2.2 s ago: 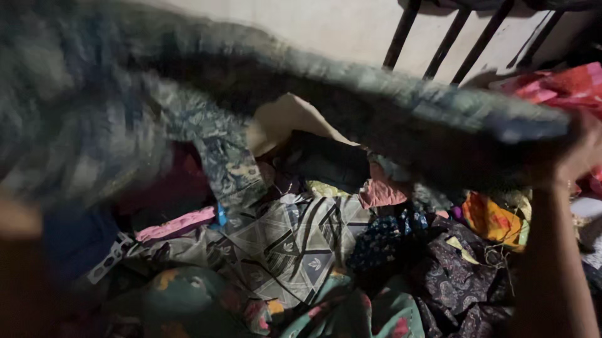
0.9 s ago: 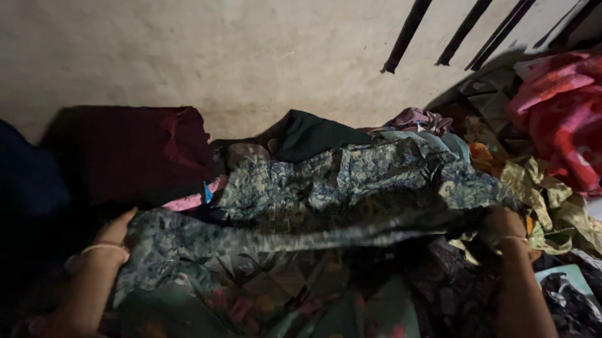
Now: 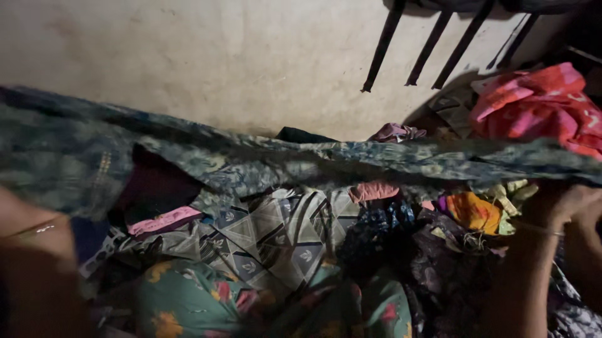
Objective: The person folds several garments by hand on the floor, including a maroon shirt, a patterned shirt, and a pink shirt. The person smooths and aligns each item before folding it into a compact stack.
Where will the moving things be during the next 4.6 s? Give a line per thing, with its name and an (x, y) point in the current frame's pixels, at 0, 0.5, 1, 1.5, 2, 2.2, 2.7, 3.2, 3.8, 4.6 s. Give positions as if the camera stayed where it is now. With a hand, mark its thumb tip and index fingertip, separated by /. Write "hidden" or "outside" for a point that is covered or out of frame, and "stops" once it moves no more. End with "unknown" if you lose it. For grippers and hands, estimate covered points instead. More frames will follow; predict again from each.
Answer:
blue-green floral patterned shirt: (296, 164) (303, 192) (308, 233) (305, 244) (306, 253) (301, 252) (314, 253) (323, 255) (321, 252) (317, 259)
left hand: outside/(18, 114) outside (100, 137)/(119, 132) (144, 183)/(147, 185) (165, 246)/(163, 245) (167, 251)/(161, 245) (237, 206)/(232, 208) (203, 209)/(203, 207) (211, 221)/(203, 226) (215, 243)/(205, 240)
right hand: (560, 163)/(571, 153) (591, 122)/(593, 113) (480, 155)/(477, 154) (448, 191)/(448, 186) (424, 214)/(422, 206) (397, 214)/(396, 197) (326, 237)/(317, 226) (276, 244)/(279, 241) (262, 222)/(265, 220) (260, 241)/(269, 221)

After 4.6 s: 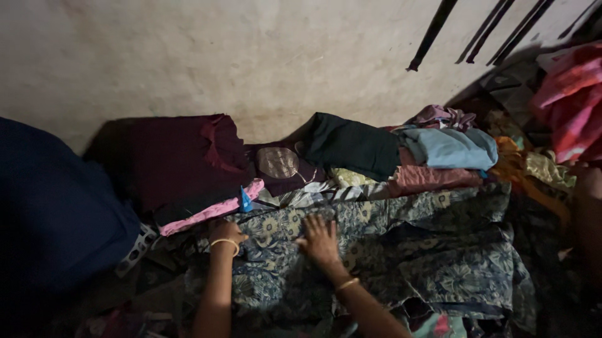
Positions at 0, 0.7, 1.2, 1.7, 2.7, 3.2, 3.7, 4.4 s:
blue-green floral patterned shirt: (357, 258) (359, 259) (355, 258) (355, 257) (355, 253) (350, 251) (352, 250) (357, 246)
left hand: (248, 239)/(237, 235) (232, 226)/(195, 216) (211, 212)/(186, 220) (203, 221)/(191, 212) (183, 284)/(180, 285) (191, 280)/(183, 273) (199, 242)/(196, 235) (233, 226)/(226, 221)
right hand: (297, 240)/(305, 217) (379, 233)/(387, 225) (381, 232)/(387, 225) (397, 254)/(395, 243) (398, 243)/(394, 239) (383, 240)/(385, 234) (370, 237)/(367, 227) (291, 224)/(287, 219)

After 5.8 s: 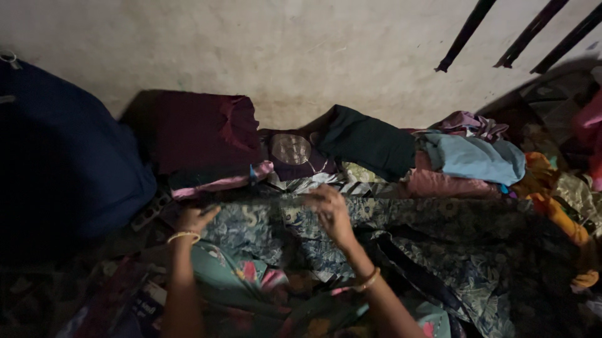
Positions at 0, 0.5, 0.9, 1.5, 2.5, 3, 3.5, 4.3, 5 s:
blue-green floral patterned shirt: (367, 239) (364, 239) (374, 239) (365, 229) (366, 232) (354, 238) (358, 238) stops
left hand: (217, 207)/(205, 216) (216, 219)/(206, 217) (278, 227)/(261, 217) (266, 234)/(243, 211) (208, 219)/(199, 212) (298, 218)/(285, 201) stops
right hand: (318, 211)/(309, 204) (311, 255)/(304, 247) (318, 252)/(311, 243) (326, 247)/(320, 237) (324, 246)/(321, 237) (357, 236)/(356, 228) (455, 285)/(478, 259) (533, 306)/(528, 288) (560, 324)/(557, 302)

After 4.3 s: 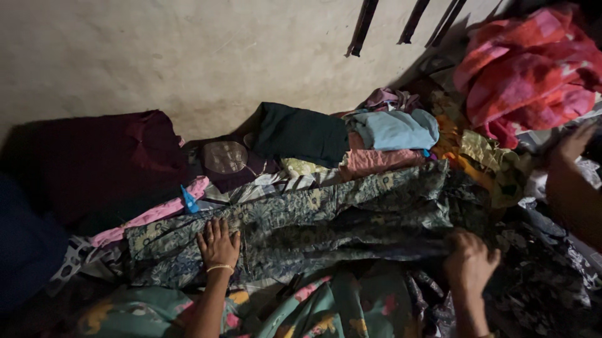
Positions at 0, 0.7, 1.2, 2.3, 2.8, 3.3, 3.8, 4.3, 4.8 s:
blue-green floral patterned shirt: (301, 230) (305, 228) (304, 228) (305, 230) (302, 224) (285, 227) (257, 229) (264, 232) (260, 236)
left hand: (238, 232)/(222, 218) (238, 232)/(222, 217) (236, 231)/(221, 216) (236, 230)/(221, 215) (237, 230)/(222, 215) (245, 221)/(233, 211) (227, 223)/(240, 219) (244, 216)/(235, 215) (234, 206)/(228, 212)
right hand: (458, 248)/(452, 234) (481, 256)/(476, 238) (469, 171)/(477, 167) (493, 203)/(475, 184) (502, 184)/(487, 165) (371, 187)/(366, 174) (288, 238)/(289, 216) (320, 205)/(320, 199) (320, 208)/(320, 204)

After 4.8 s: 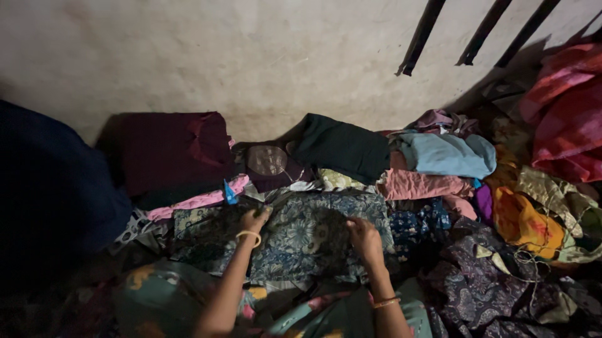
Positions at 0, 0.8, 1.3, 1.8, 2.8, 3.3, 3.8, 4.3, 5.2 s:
blue-green floral patterned shirt: (287, 239) (290, 237) (291, 238) (290, 238) (287, 234) (294, 234) (317, 234) (292, 228) (292, 236)
left hand: (269, 207)/(262, 212) (283, 215)/(276, 216) (276, 212)/(278, 216) (251, 198)/(249, 193) (299, 242)/(294, 231) (295, 254)/(288, 230) (308, 257)/(300, 234) (304, 212)/(303, 213) (283, 228)/(278, 215)
right hand: (350, 223)/(351, 219) (349, 224)/(351, 221) (347, 226)/(349, 222) (345, 228)/(348, 225) (376, 222)/(389, 221) (378, 219)/(383, 227) (410, 220)/(415, 218) (334, 221)/(339, 208) (343, 226)/(343, 232)

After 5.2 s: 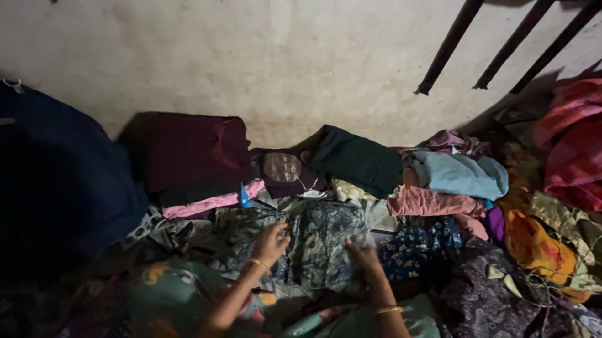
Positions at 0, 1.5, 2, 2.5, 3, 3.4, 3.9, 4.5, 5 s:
blue-green floral patterned shirt: (296, 246) (281, 237) (279, 236) (282, 240) (316, 199) (328, 189) (315, 240) (317, 243) (321, 240)
left hand: (289, 237)/(285, 223) (273, 228)/(270, 207) (283, 240)/(278, 217) (285, 236)/(279, 214) (269, 216)/(261, 198) (254, 211)/(267, 218) (280, 229)/(271, 225) (291, 248)/(278, 241) (292, 237)/(291, 247)
right hand: (347, 240)/(347, 246) (296, 239)/(299, 227) (286, 236)/(291, 220) (310, 232)/(303, 231) (337, 193)/(337, 191) (327, 226)/(316, 208) (334, 248)/(335, 241) (344, 254)/(354, 256) (347, 254)/(343, 256)

